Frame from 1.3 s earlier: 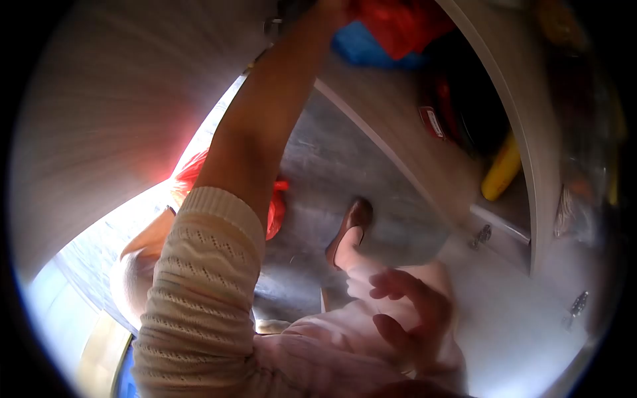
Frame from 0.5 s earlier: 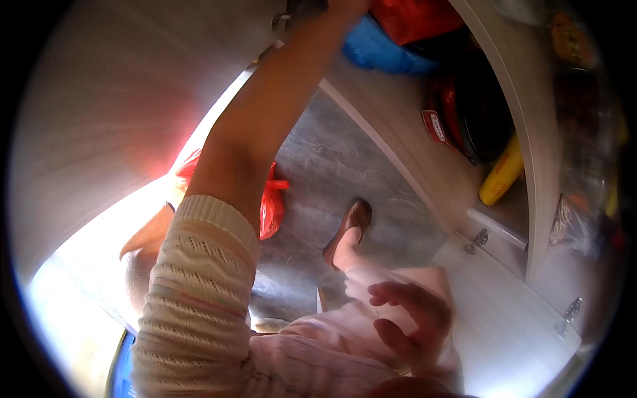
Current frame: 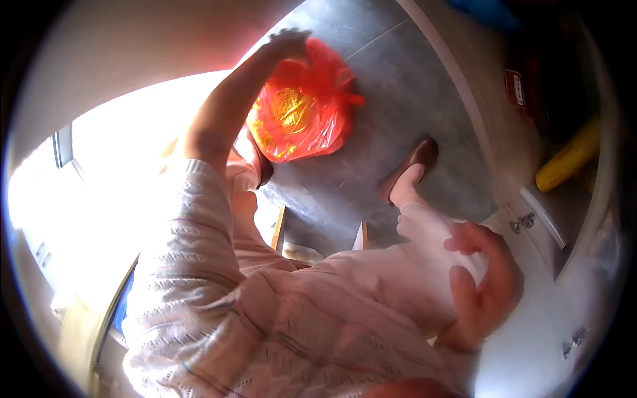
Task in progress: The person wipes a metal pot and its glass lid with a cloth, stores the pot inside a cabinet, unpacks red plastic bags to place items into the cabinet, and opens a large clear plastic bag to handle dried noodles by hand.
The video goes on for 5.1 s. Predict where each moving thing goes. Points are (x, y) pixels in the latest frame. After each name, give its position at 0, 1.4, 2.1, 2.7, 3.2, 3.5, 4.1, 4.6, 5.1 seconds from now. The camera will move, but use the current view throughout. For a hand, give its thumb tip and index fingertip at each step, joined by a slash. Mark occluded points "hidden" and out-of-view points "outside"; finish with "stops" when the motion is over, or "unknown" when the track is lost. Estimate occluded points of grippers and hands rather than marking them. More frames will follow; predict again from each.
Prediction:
red plastic bag with gold print: (302, 105) (333, 168) (313, 150) (508, 48) (512, 8) outside hidden outside hidden
left hand: (312, 67)/(313, 30) (268, 104)/(293, 87) (220, 76)/(245, 52) (285, 94)/(301, 63) (303, 98)/(314, 77) (305, 122)/(314, 99) (298, 125)/(306, 100) (292, 133)/(297, 111) (239, 151)/(239, 122)
right hand: (460, 265)/(474, 225) (449, 234)/(470, 196) (396, 195)/(396, 159) (527, 122)/(519, 94) (542, 79)/(533, 62) unknown

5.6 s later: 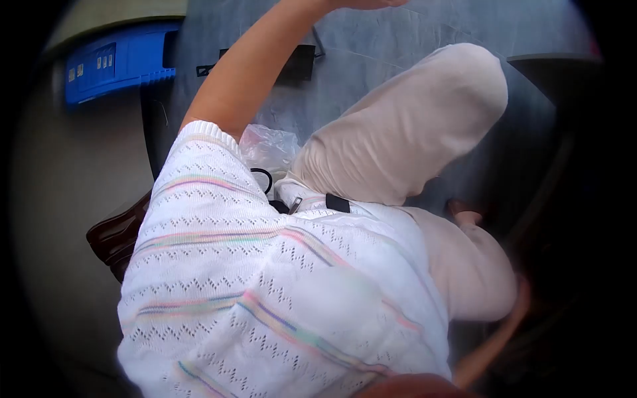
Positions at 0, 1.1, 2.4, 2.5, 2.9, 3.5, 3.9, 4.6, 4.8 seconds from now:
red plastic bag of paper cups: hidden (188, 192) (188, 192) (188, 192) (221, 158) (230, 152) (242, 162) (226, 160) (221, 163)
large clear plastic bag of dried noodles: (267, 151) (270, 172) (254, 134) (283, 115) (308, 88) stops
left hand: (340, 9)/(340, 5) (260, 174)/(258, 167) (200, 112)/(197, 99) (228, 108)/(225, 85) (259, 135)/(248, 131) (287, 150)/(283, 155) (282, 172)/(282, 174) (245, 135)/(246, 131) (205, 154)/(208, 148)
right hand: (524, 282)/(522, 276) (522, 140)/(526, 136) (393, 110)/(381, 98) (386, 110)/(372, 101) (423, 117)/(408, 102) (423, 114)/(410, 99) (413, 104)/(401, 93) (410, 110)/(398, 99) (401, 102)/(390, 94)

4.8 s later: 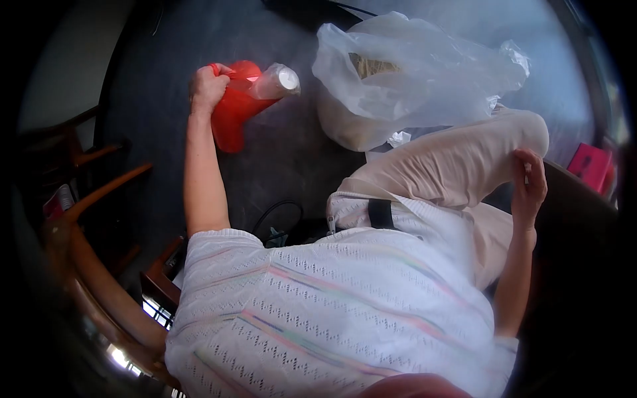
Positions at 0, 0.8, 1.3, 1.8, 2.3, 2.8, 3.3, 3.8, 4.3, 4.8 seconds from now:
red plastic bag of paper cups: (239, 101) (568, 335) (495, 363) (454, 390) (423, 360) (436, 347) (442, 338) (455, 321) (456, 323) (463, 349)

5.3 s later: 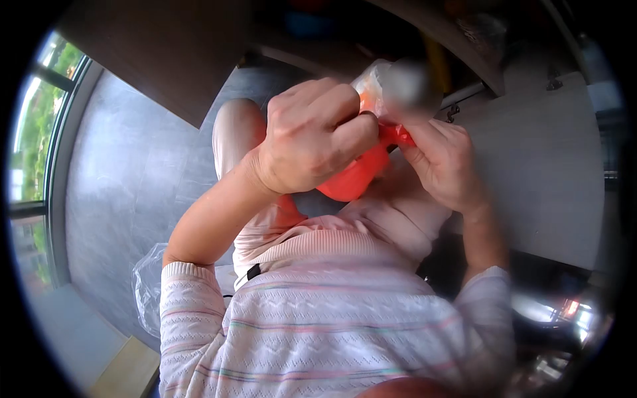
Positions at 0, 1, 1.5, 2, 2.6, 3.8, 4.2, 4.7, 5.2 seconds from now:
red plastic bag of paper cups: (360, 159) (349, 132) (351, 110) (346, 124) (360, 129) (383, 23) (385, 25) (393, 22) (393, 22)
left hand: (366, 137)/(365, 120) (345, 114)/(344, 107) (372, 83)/(387, 76) (377, 92)/(379, 94) (401, 98)/(379, 83) (356, 87)/(358, 77) (360, 89)/(361, 78) (345, 84)/(347, 70) (183, 194)/(167, 181)
right hand: (398, 143)/(389, 116) (426, 113)/(410, 131) (437, 41)/(441, 63) (422, 110)/(416, 97) (391, 119)/(388, 110) (417, 31)/(409, 31) (406, 32)/(410, 27) (394, 46)/(397, 34) (427, 100)/(422, 101)

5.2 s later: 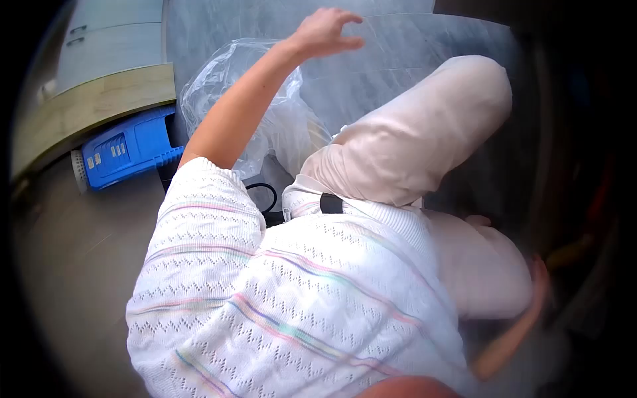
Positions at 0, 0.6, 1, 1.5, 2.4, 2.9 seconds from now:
large clear plastic bag of dried noodles: (264, 109) (243, 140) (254, 151) (282, 128) (279, 156) (211, 141)
left hand: (351, 49)/(351, 22) (215, 143)/(193, 113) (236, 175)/(235, 178) (310, 185)/(305, 162) (275, 112)/(284, 105) (102, 103)/(102, 88)
right hand: (536, 263)/(534, 254) (555, 218)/(554, 215) (560, 191)/(560, 188) (554, 197)/(556, 193) (550, 206)/(551, 200) (360, 192)/(370, 137)

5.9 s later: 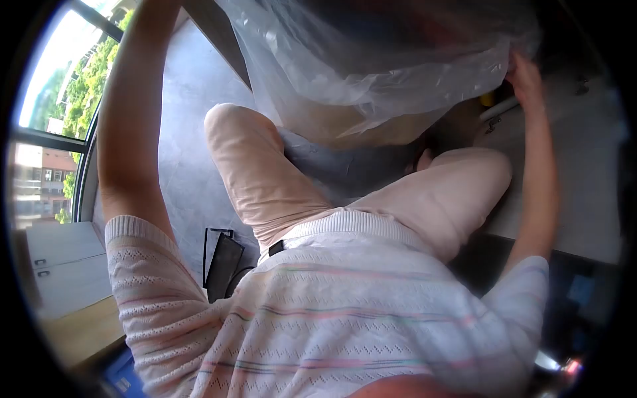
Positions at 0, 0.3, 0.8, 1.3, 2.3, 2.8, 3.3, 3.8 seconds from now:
large clear plastic bag of dried noodles: (368, 75) (342, 93) (321, 79) (324, 100) (346, 139) stops
left hand: outside (226, 46)/(233, 46) (312, 105)/(326, 100) (304, 83)/(313, 67) (336, 125)/(340, 116) (340, 104)/(338, 107) (327, 84)/(330, 93) (314, 79)/(319, 87)
right hand: (511, 47)/(502, 45) (474, 99)/(471, 99) (352, 128)/(350, 127) (361, 137)/(364, 135) (364, 114)/(363, 121) (354, 112)/(353, 105) (361, 98)/(355, 90) (364, 114)/(360, 111)

